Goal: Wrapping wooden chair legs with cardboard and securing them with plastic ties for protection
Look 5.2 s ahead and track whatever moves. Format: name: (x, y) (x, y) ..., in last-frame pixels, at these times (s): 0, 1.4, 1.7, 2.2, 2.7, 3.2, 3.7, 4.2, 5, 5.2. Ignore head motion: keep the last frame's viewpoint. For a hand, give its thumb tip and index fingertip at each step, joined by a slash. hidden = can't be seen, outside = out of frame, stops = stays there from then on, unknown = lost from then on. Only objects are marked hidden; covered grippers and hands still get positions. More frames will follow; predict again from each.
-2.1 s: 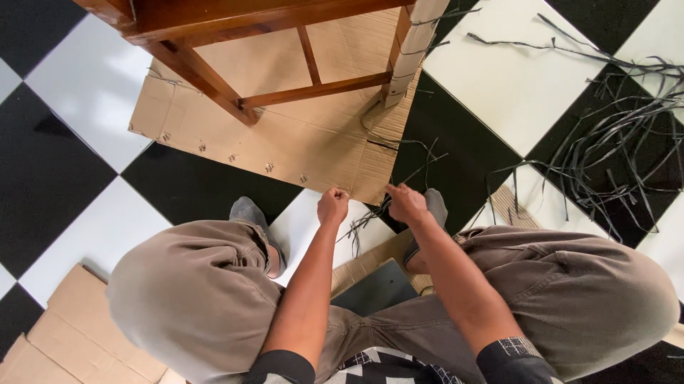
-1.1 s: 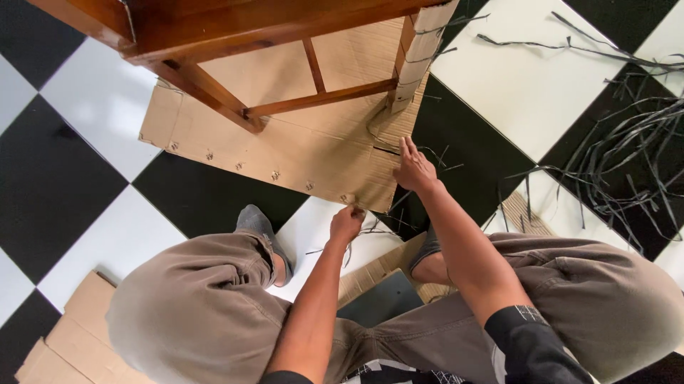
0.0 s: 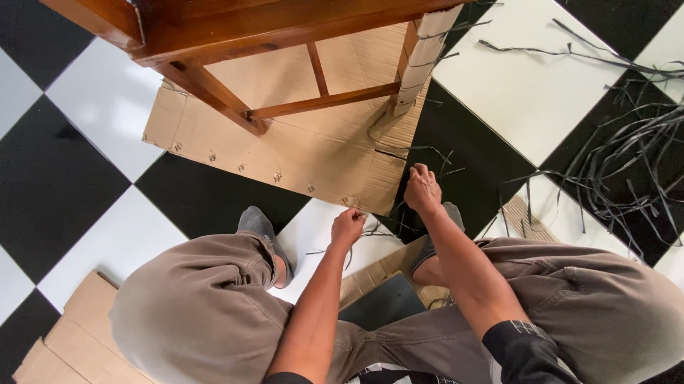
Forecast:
folded cardboard strip with green print: hidden hidden hidden hidden hidden outside outside outside (219, 341) (199, 318)
short black plastic tie: (415, 147) (356, 193) (344, 213) (345, 220) (347, 221) hidden hidden hidden hidden hidden
left hand: (365, 218)/(364, 217) (353, 214)/(355, 216) (343, 217)/(341, 214) (338, 221)/(338, 220) (335, 223)/(335, 221) (322, 220)/(323, 218) (303, 228)/(306, 224) (292, 250)/(294, 246) (259, 277)/(240, 272) (256, 256)/(250, 249)
right hand: (410, 185)/(411, 170) (356, 225)/(355, 211) (347, 242)/(346, 234) (359, 233)/(363, 232) (362, 239)/(364, 235) (331, 229)/(332, 230) (312, 230)/(314, 231) (304, 244)/(307, 242) (309, 241)/(312, 241) (307, 235)/(310, 237)

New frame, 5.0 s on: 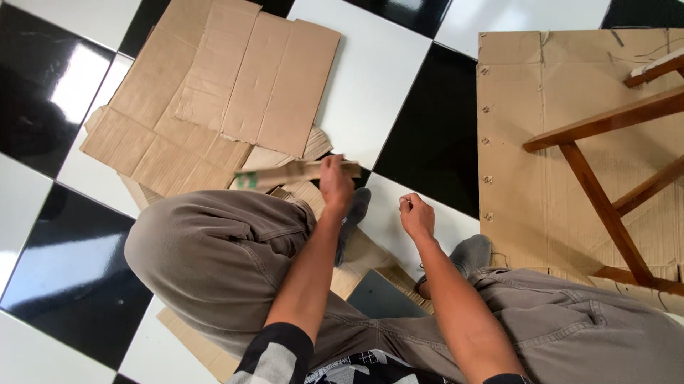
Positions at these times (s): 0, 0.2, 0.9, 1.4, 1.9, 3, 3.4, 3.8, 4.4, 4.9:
folded cardboard strip with green print: (297, 172) (341, 147) (542, 166) (567, 189) (530, 190) (555, 190) (564, 177) (551, 177) (569, 183) (563, 182)
left hand: (346, 174)/(345, 157) (381, 163)/(389, 156) (461, 192)/(479, 190) (462, 183)/(451, 178) (478, 174)/(474, 165) (499, 157)/(490, 153) (511, 145)/(495, 147) (512, 148)/(486, 147) (553, 207)/(583, 200) (555, 202)/(566, 199)
right hand: (404, 200)/(402, 203) (407, 195)/(404, 198) (520, 172)/(518, 172) (526, 194)/(524, 200) (511, 207)/(509, 203) (578, 246)/(580, 244) (587, 239)/(601, 238) (562, 217)/(578, 201) (574, 213)/(575, 212) (558, 215)/(578, 208)

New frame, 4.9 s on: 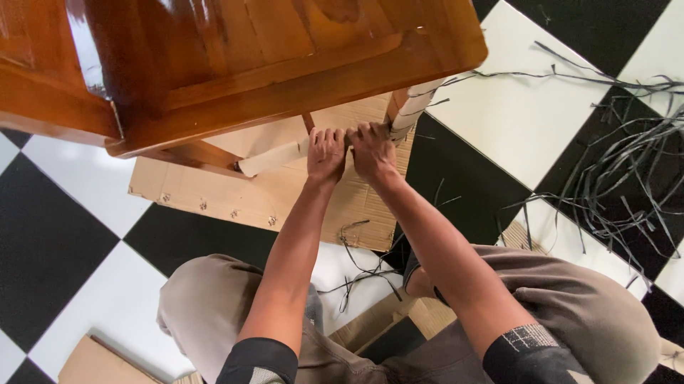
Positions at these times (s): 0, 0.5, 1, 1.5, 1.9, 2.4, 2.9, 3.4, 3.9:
folded cardboard strip with green print: (312, 147) (310, 152) (306, 166) (317, 164) (315, 162) (314, 154) (320, 145) (321, 140) (321, 140)
short black plastic tie: (343, 239) (343, 239) (343, 239) (343, 239) (343, 239) (343, 239) (343, 239) (347, 224) (355, 217)
left hand: (341, 146)/(340, 138) (343, 142)/(336, 145) (336, 159)/(333, 157) (299, 181)/(281, 151) (281, 181)/(283, 167) (283, 173)/(286, 164) (293, 172)/(279, 137) (332, 176)/(339, 169) (357, 202)/(358, 197)
right hand: (353, 151)/(351, 134) (355, 164)/(346, 137) (359, 185)/(347, 153) (362, 185)/(352, 153) (361, 191)/(353, 155) (370, 179)/(352, 144) (366, 162)/(357, 140) (367, 214)/(365, 210) (360, 188)/(364, 184)

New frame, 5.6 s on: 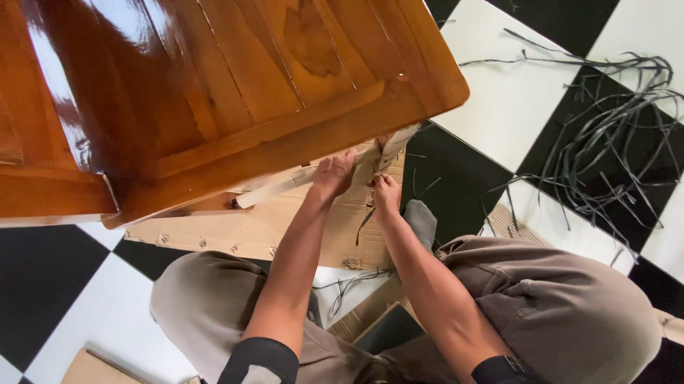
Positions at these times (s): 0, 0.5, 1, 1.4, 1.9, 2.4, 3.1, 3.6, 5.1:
folded cardboard strip with green print: (303, 177) (306, 189) (302, 194) (304, 194) (303, 197) (299, 200) (291, 203) stops
short black plastic tie: (370, 211) (365, 207) (368, 212) (371, 181) (372, 181) (367, 176) hidden hidden (366, 192)
left hand: (347, 165)/(349, 160) (369, 174)/(355, 182) (370, 165)/(359, 159) (366, 172)/(356, 161) (358, 173)/(363, 166) (368, 174)/(357, 167) (361, 178)/(356, 179) (352, 176)/(352, 179) (364, 186)/(369, 174)
right hand: (377, 176)/(375, 177) (379, 172)/(377, 178) (372, 171)/(370, 181) (372, 183)/(369, 190) (375, 184)/(373, 181) (370, 179)/(369, 174) (370, 156)/(371, 159) (363, 158)/(366, 161) (370, 195)/(377, 186)

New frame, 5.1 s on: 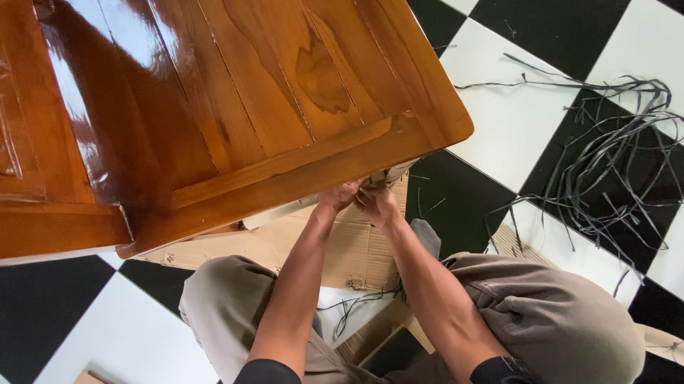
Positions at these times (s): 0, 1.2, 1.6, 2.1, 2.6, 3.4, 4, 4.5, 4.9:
short black plastic tie: (363, 188) (361, 182) (360, 185) (359, 185) (360, 183) (364, 176) stops
left hand: (358, 182)/(363, 170) (343, 182)/(353, 176) (354, 182)/(356, 177) (353, 182)/(354, 178) (353, 183)/(357, 178) (360, 177)/(353, 181) (361, 171)/(350, 174) (370, 173)/(357, 166) (363, 168)/(355, 167)
right hand: (365, 192)/(372, 183) (370, 196)/(361, 200) (360, 197)/(360, 196) (347, 197)/(354, 201) (354, 190)/(351, 189) (372, 182)/(381, 183) (369, 180)/(368, 175) (370, 173)/(371, 178) (370, 171)/(372, 177)

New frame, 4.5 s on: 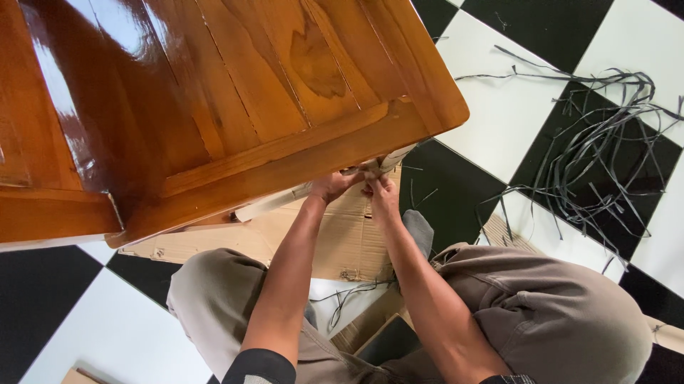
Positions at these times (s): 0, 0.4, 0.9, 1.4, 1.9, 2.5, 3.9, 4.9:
left hand: (368, 174)/(354, 167) (360, 169)/(351, 168) (339, 170)/(346, 163) (338, 161)/(338, 162) (339, 170)/(353, 158) (345, 167)/(363, 159) (362, 169)/(344, 162) (362, 172)/(349, 165)
right hand: (368, 173)/(369, 179) (367, 172)/(370, 178) (369, 180)/(367, 180) (366, 180)/(364, 183) (368, 172)/(370, 171) (357, 173)/(357, 170) (363, 171)/(362, 169) (363, 173)/(363, 170)

